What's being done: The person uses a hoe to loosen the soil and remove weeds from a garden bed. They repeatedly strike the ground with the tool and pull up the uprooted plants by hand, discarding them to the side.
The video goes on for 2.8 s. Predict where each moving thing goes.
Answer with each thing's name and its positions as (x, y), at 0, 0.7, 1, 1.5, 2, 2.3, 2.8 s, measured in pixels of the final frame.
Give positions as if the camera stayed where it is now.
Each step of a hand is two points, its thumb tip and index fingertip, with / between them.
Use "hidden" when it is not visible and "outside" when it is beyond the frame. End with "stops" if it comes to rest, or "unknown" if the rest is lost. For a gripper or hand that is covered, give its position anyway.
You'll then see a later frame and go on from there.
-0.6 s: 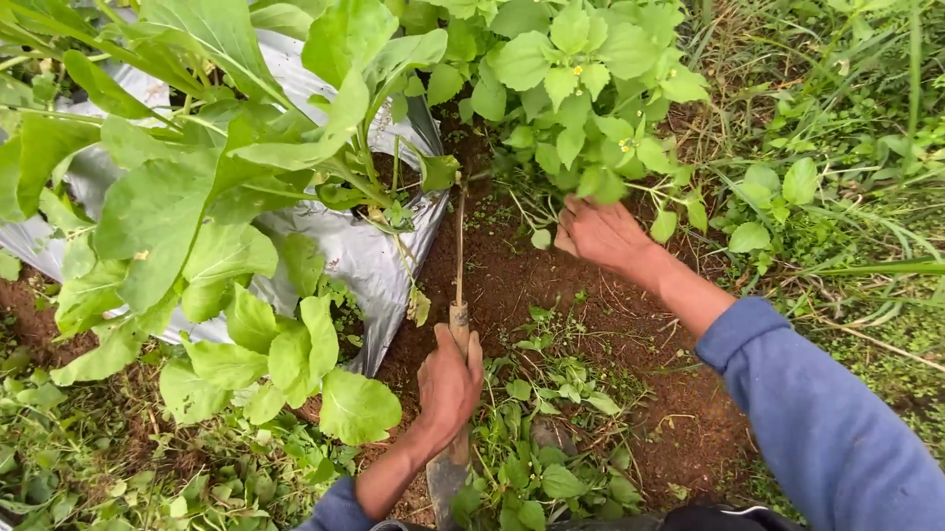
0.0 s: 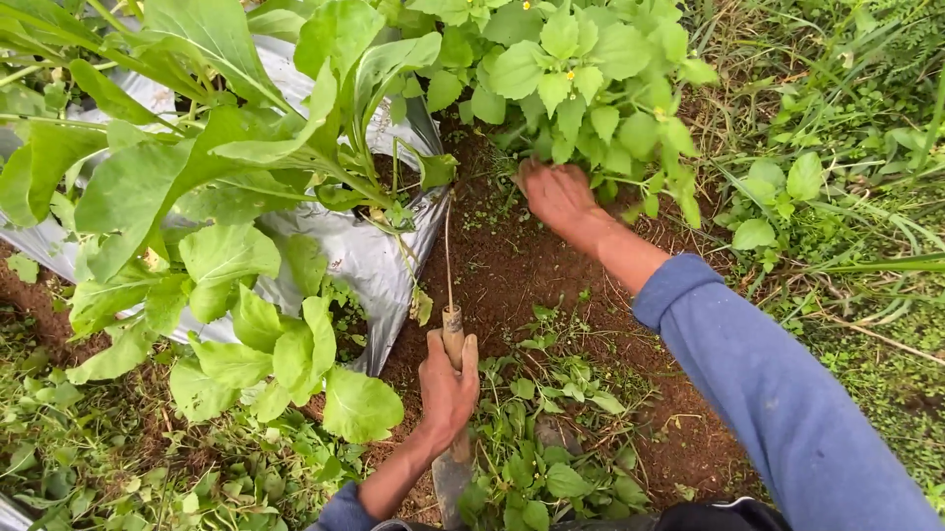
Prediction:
sickle with wooden handle: (452, 317) (456, 313) (457, 318) (460, 302) (474, 297) (486, 238) (486, 250)
bunch of leafy green weeds: (613, 159) (562, 152) (611, 161) (602, 200) (589, 189) (593, 199) (620, 253)
left hand: (472, 345)/(466, 346) (477, 340)/(472, 348) (479, 343)/(472, 350) (482, 325)/(473, 334) (491, 322)/(484, 329) (502, 264)/(486, 275) (503, 275)/(497, 286)
right hand: (508, 187)/(515, 188) (503, 194)/(493, 185) (539, 155)/(535, 153) (534, 243)/(536, 225) (556, 198)/(559, 212) (553, 198)/(549, 223) (551, 299)/(572, 292)

